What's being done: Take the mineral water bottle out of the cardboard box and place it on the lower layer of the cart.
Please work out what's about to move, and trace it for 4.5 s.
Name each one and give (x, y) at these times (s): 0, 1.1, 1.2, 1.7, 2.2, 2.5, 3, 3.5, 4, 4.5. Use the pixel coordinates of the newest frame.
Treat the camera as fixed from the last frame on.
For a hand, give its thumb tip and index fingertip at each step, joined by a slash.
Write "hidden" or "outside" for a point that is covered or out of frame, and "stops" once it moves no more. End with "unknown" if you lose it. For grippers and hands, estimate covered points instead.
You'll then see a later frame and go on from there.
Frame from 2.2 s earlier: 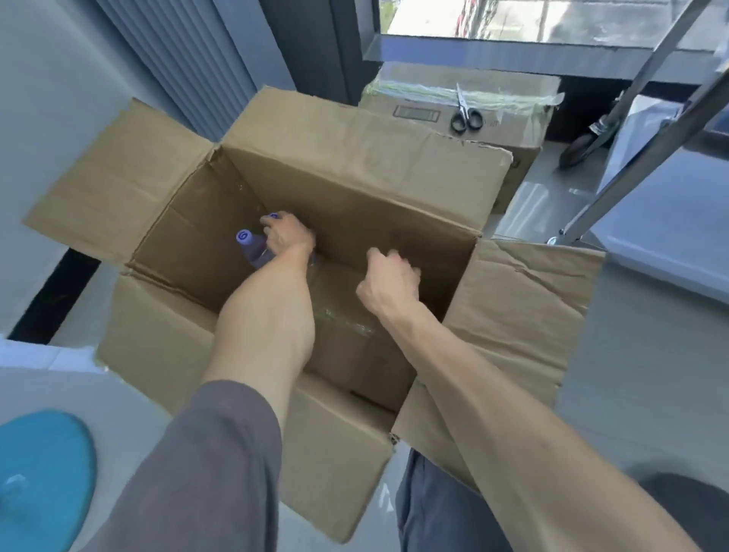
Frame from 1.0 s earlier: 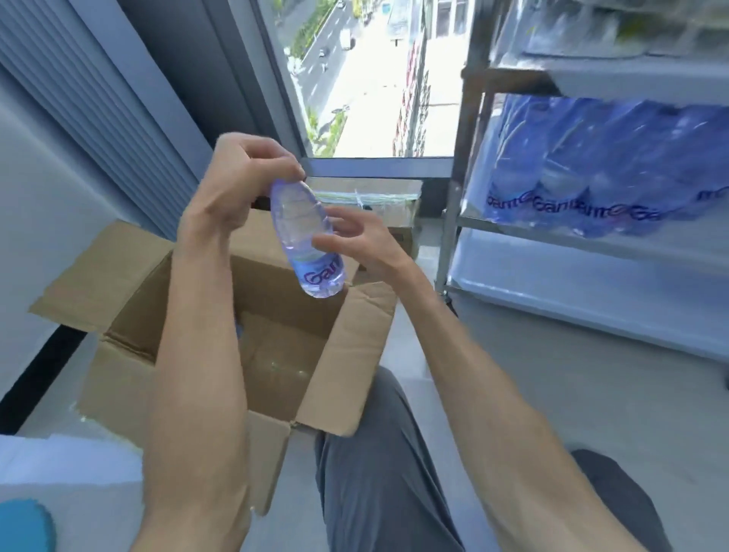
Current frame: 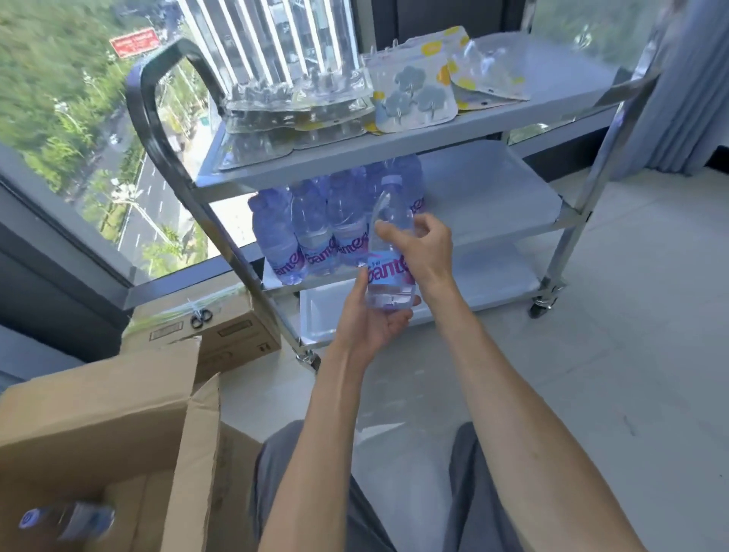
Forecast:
clear Ganten water bottle: (390, 247) (419, 202) stops
left hand: (369, 266)/(405, 277) (366, 246)/(342, 251) (361, 241)/(337, 249) (362, 241)/(344, 249) (361, 241)/(346, 251) (361, 241)/(346, 249) (313, 269)/(291, 278) (285, 271)/(283, 272) (294, 261)/(278, 260) (311, 251)/(270, 250)
right hand: (377, 225)/(396, 230) (405, 205)/(423, 202) (405, 205)/(421, 192) (408, 218)/(424, 195) (403, 213)/(423, 192) (407, 217)/(422, 200) (414, 241)/(422, 227) (350, 263)/(359, 263) (346, 262)/(357, 264) (348, 257)/(359, 264)

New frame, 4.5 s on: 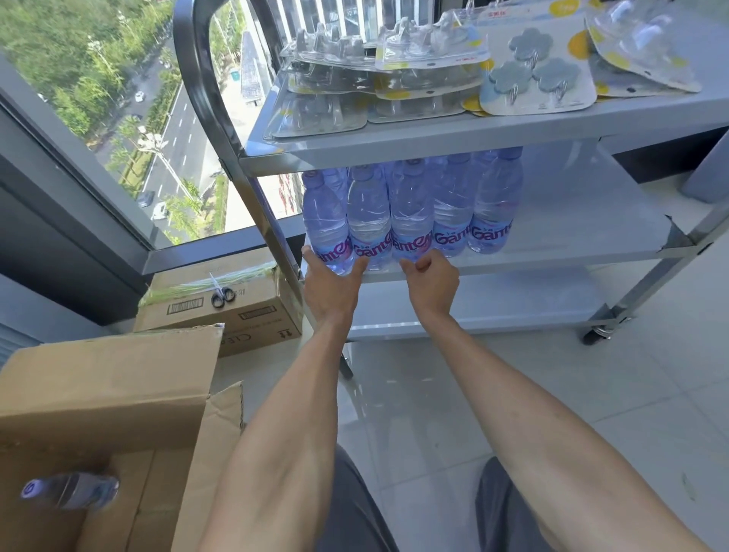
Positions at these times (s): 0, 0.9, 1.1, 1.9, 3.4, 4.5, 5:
clear Ganten water bottle: (73, 491) (73, 491) (73, 491) (75, 498) outside (514, 218) (572, 196)
left hand: (365, 251)/(316, 244) (346, 285)/(298, 267) (320, 300)/(278, 281) (49, 475)/(25, 482) outside (480, 256)/(501, 263) (539, 256)/(548, 262)
right hand: (404, 261)/(417, 273) (419, 284)/(433, 278) (386, 296)/(396, 282) (158, 457)/(158, 444) outside (525, 186)/(516, 183) (548, 216)/(593, 173)

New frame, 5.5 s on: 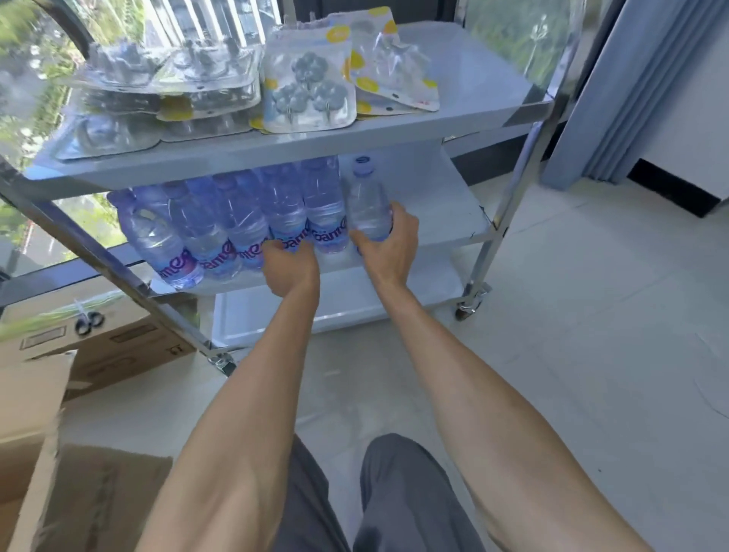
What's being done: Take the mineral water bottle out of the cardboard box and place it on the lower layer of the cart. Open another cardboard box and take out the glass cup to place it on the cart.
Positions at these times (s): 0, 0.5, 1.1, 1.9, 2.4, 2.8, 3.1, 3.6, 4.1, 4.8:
left hand: (303, 241)/(285, 246) (311, 237)/(288, 243) (306, 242)/(288, 251) (294, 247)/(281, 250) (223, 325)/(204, 316) (154, 378)/(143, 373) outside outside outside outside
right hand: (351, 234)/(380, 212) (357, 223)/(380, 192) (352, 228)/(381, 205) (368, 262)/(379, 231) (326, 320)/(332, 295) (254, 361)/(255, 343) (128, 347)/(150, 331) outside outside outside

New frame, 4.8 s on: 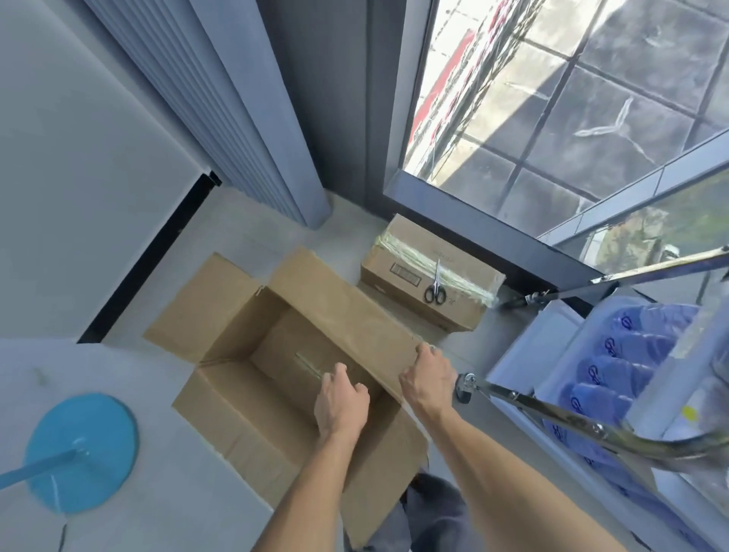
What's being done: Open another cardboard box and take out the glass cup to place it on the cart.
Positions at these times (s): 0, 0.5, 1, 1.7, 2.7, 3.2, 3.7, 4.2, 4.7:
large cardboard box with purple stripe: (302, 381) (302, 381) (302, 381) (302, 381) (302, 381) (302, 381) (302, 381) (302, 381) (239, 328)
black-handled scissors: (436, 287) (436, 287) (436, 287) (436, 287) (419, 268) (349, 264) (281, 321) (292, 321) (354, 312)
left hand: (356, 379)/(344, 366) (362, 338)/(349, 327) (371, 279)/(366, 268) (397, 269)/(395, 258) (402, 260)/(407, 263) (332, 265)/(332, 260) (248, 311)/(263, 311) (278, 307)/(282, 308) (312, 342)/(311, 353)
right hand: (420, 372)/(416, 361) (417, 324)/(415, 315) (429, 290)/(426, 284) (443, 291)/(444, 283) (412, 267)/(412, 263) (340, 269)/(344, 264) (296, 323)/(293, 315) (293, 325)/(297, 330) (346, 324)/(345, 326)

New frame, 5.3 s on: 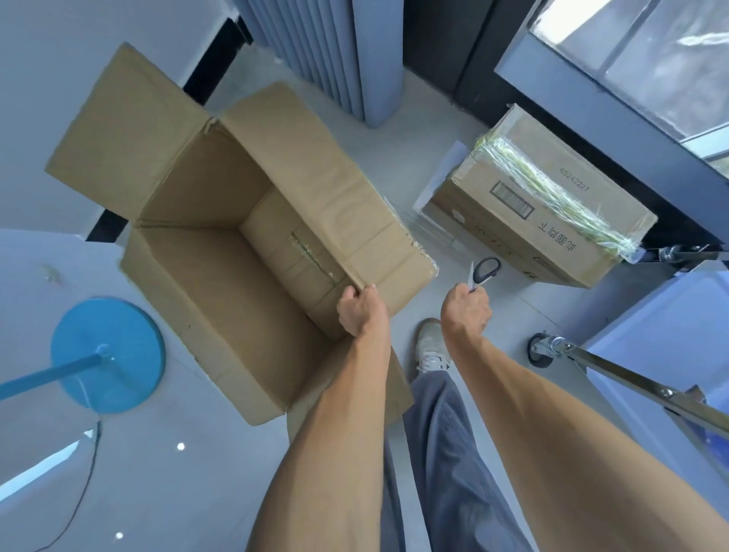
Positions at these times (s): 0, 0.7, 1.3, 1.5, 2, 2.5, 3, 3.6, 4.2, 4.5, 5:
large cardboard box with purple stripe: (256, 256) (306, 207) (333, 187) (328, 189) (333, 166) (294, 215) (269, 262) (200, 316) (223, 315) (242, 307) (268, 298)
black-handled scissors: (478, 277) (427, 213) (364, 253) (371, 253) (442, 255) (435, 252) (393, 291) (308, 384) (327, 354) (330, 344) (220, 330)
left hand: (367, 288)/(366, 296) (302, 347)/(285, 342) (153, 358)/(137, 370) (229, 158)/(191, 143) (427, 121)/(439, 95) (384, 171)/(320, 153) (305, 303)/(255, 286) (148, 446)/(135, 429) (211, 449)/(213, 452) (233, 429)/(229, 437) (236, 422)/(220, 422)
right hand: (468, 290)/(464, 293) (411, 235)/(409, 243) (313, 259)/(345, 274) (317, 266)/(353, 274) (434, 259)/(424, 269) (426, 259)/(418, 275) (380, 309)/(384, 311) (290, 411)/(305, 412) (325, 396)/(332, 386) (343, 407)/(331, 385) (225, 354)/(241, 357)

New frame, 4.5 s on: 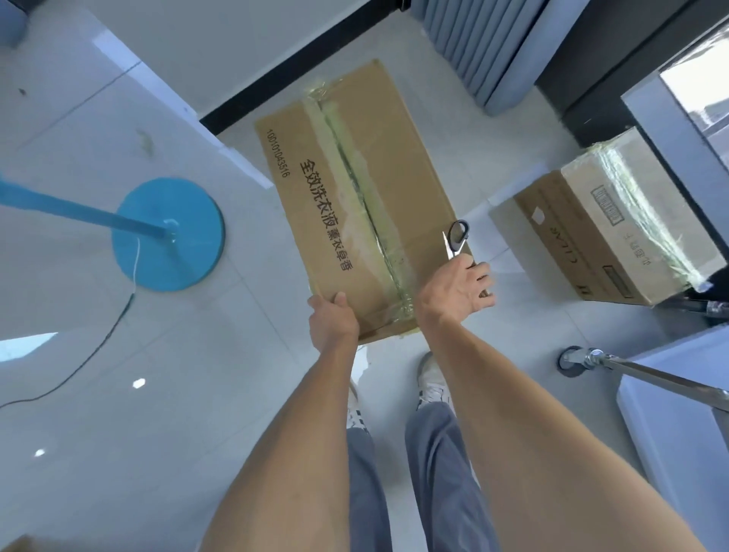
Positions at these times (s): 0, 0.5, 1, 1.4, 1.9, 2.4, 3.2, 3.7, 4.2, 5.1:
large cardboard box with purple stripe: (359, 205) (386, 205) (397, 221) stops
black-handled scissors: (456, 244) (387, 183) (381, 229) (368, 110) (359, 112) (363, 137) (398, 216) (393, 165) (366, 107) (373, 149)
left hand: (334, 295)/(322, 305) (355, 280)/(335, 279) (315, 165)/(301, 148) (329, 123)/(323, 103) (339, 120)/(328, 114) (338, 125)/(327, 118) (345, 172)/(335, 137) (345, 185)/(339, 160) (348, 107)/(344, 122) (340, 107)/(336, 120)
right hand: (453, 298)/(452, 273) (396, 200)/(400, 213) (390, 242)/(391, 244) (376, 130)/(374, 130) (353, 120)/(366, 131) (377, 146)/(374, 152) (409, 226)/(405, 226) (404, 187)/(400, 179) (377, 121)/(375, 119) (380, 145)/(373, 142)

